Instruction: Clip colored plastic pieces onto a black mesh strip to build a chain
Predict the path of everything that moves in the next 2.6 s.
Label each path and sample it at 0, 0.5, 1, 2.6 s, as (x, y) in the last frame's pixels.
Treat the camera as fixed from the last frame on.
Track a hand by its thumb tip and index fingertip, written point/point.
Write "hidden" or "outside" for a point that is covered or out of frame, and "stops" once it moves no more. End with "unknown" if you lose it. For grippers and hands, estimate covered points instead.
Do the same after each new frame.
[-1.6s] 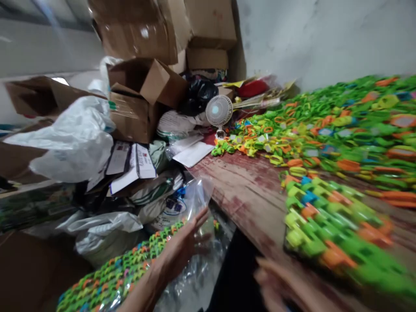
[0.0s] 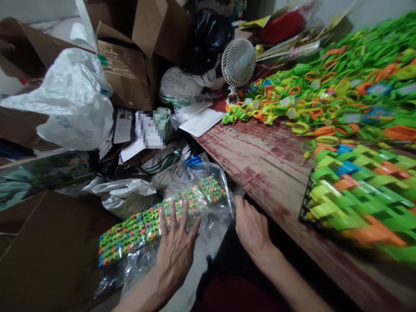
clear plastic bag: (200, 201) (188, 204) (378, 0) (386, 109)
right hand: (242, 211)/(233, 204) (219, 200)/(215, 196) outside (408, 132)/(397, 155)

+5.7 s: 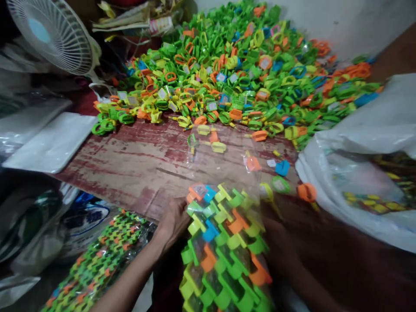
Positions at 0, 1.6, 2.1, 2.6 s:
black mesh filled with colored pieces: (224, 251) hidden hidden outside
clear plastic bag: (224, 169) hidden hidden outside

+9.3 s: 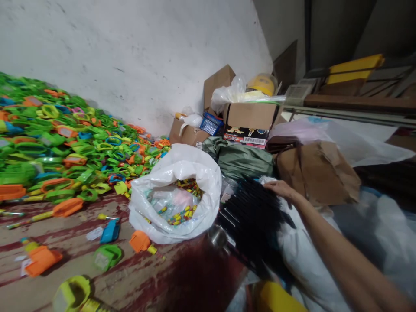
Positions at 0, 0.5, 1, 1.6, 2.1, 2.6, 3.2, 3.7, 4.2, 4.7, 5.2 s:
black mesh strip: hidden (271, 170) (197, 232) hidden hidden hidden hidden hidden hidden hidden hidden
yellow plastic piece: (72, 293) (72, 293) (72, 293) (72, 293) (96, 273) outside hidden hidden hidden hidden hidden
right hand: (264, 186)/(262, 191) (286, 172)/(282, 175) unknown

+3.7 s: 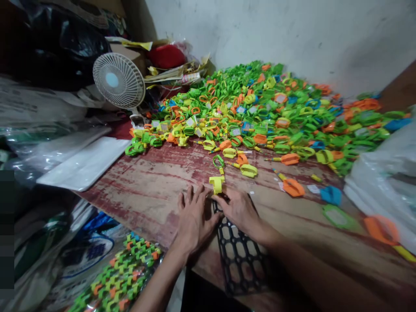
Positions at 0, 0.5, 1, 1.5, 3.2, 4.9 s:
green plastic piece: (218, 161) (218, 161) (218, 161) (218, 161) (230, 184) (223, 188)
yellow plastic piece: (248, 171) (248, 171) (248, 171) (248, 171) (248, 171) (259, 191)
left hand: (213, 213)/(210, 193) (217, 203)/(220, 196) (215, 199)/(220, 204) (217, 202)/(220, 204) unknown
right hand: (214, 196)/(213, 197) (241, 215)/(232, 199) (242, 226)/(234, 208) (245, 222)/(238, 205) (225, 197)/(221, 197) (266, 185)/(268, 192)

